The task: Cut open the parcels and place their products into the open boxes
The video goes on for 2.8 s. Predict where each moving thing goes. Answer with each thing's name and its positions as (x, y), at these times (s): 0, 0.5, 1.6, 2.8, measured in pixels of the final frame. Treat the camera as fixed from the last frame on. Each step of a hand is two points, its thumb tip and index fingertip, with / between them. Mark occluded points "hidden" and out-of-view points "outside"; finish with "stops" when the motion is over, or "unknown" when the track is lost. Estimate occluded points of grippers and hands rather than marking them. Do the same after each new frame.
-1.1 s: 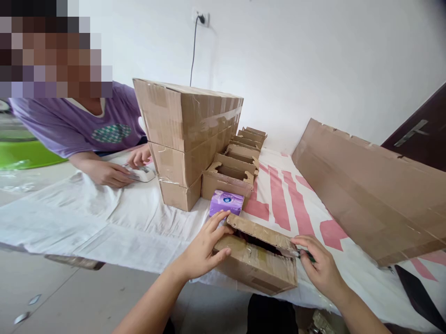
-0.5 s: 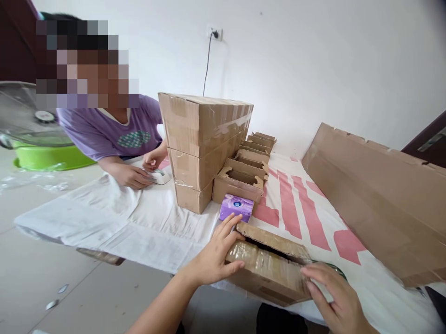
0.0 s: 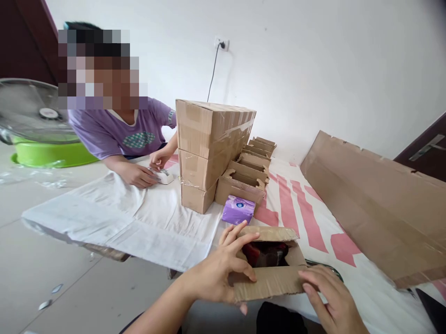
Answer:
small cardboard parcel: (268, 265) (259, 252) hidden (242, 230)
red and black snack packet: (265, 254) (265, 254) (259, 236) (311, 174)
left hand: (245, 302)/(254, 282) (247, 281)/(245, 223) unknown
right hand: (306, 286)/(299, 275) (272, 256)/(272, 258) (272, 243)/(265, 233) (316, 176)/(318, 166)

